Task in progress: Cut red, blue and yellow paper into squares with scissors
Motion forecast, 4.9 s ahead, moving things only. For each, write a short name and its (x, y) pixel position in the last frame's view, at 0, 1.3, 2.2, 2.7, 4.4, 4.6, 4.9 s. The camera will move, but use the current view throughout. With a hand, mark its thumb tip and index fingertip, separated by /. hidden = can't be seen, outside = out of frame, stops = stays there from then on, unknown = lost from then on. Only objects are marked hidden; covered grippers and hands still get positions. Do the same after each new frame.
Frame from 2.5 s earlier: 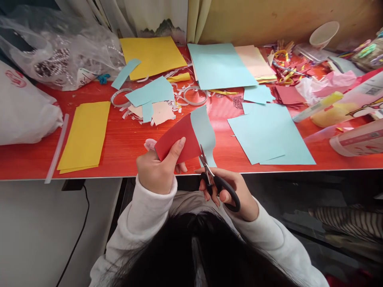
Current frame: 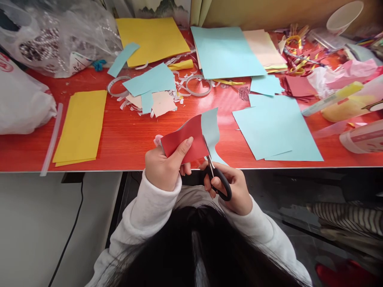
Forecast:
black-handled scissors: (214, 172) (215, 167) (218, 163) (209, 148) (220, 138) stops
single red paper square: (185, 141) (188, 145) (190, 149) (177, 146) (175, 134) (195, 138) (285, 136)
light blue paper offcut strip: (211, 133) (212, 133) (214, 132) (219, 127) (220, 149) (220, 149) (223, 150)
left hand: (193, 139)/(188, 159) (199, 145)/(192, 166) (199, 148)/(192, 166) (187, 145)/(177, 157) (175, 137)/(171, 144) (193, 143)/(192, 148) (216, 157)/(218, 142)
right hand: (209, 179)/(200, 169) (211, 172)/(203, 162) (212, 165)/(206, 161) (206, 156)/(211, 140) (269, 76)/(291, 69) (235, 113)/(232, 112) (302, 135)/(309, 144)

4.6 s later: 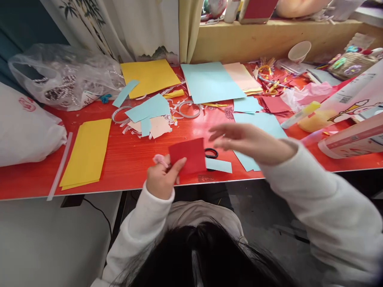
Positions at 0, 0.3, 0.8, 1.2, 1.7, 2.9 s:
single red paper square: (187, 156) (261, 151) (283, 173) (274, 175) (266, 176) (309, 186)
light blue paper offcut strip: (217, 165) (214, 165) (154, 104) (148, 105) stops
partly cut light blue paper sheets: (259, 128) (259, 128) (259, 128) (259, 128) (259, 128) (271, 149)
left hand: (186, 161)/(185, 165) (209, 172)/(209, 158) (149, 109)/(151, 105) (166, 134)/(159, 113) (163, 127)/(157, 114) (249, 183)/(242, 165)
right hand: (216, 135)/(217, 132) (272, 150)/(280, 156) (293, 176)/(296, 179) (284, 178)/(285, 182) (277, 179)/(280, 185) (332, 186)/(330, 174)

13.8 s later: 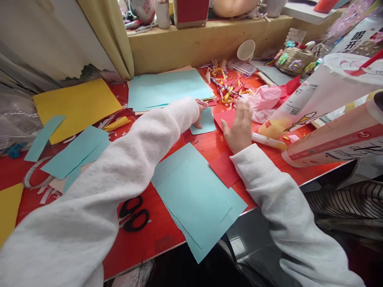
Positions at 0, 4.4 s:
left hand: (202, 127)/(205, 112) outside

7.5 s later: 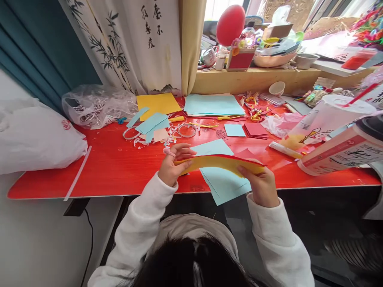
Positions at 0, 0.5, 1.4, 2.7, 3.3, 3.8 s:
single red paper square: (248, 156) (248, 156) (248, 156) (248, 156) (248, 156) (267, 151)
stack of long yellow paper strips: (219, 163) (229, 164) (226, 168) (223, 174) (206, 160) (205, 157)
left hand: (193, 162)/(188, 148) (207, 166)/(199, 148) (199, 163)/(201, 157) (198, 175)/(190, 165) (193, 168)/(187, 166) (191, 167)/(184, 163)
right hand: (236, 167)/(239, 160) (252, 172)/(265, 156) (253, 171)/(253, 164) (253, 178)/(253, 172) (255, 158)/(258, 155) (272, 152)/(271, 153)

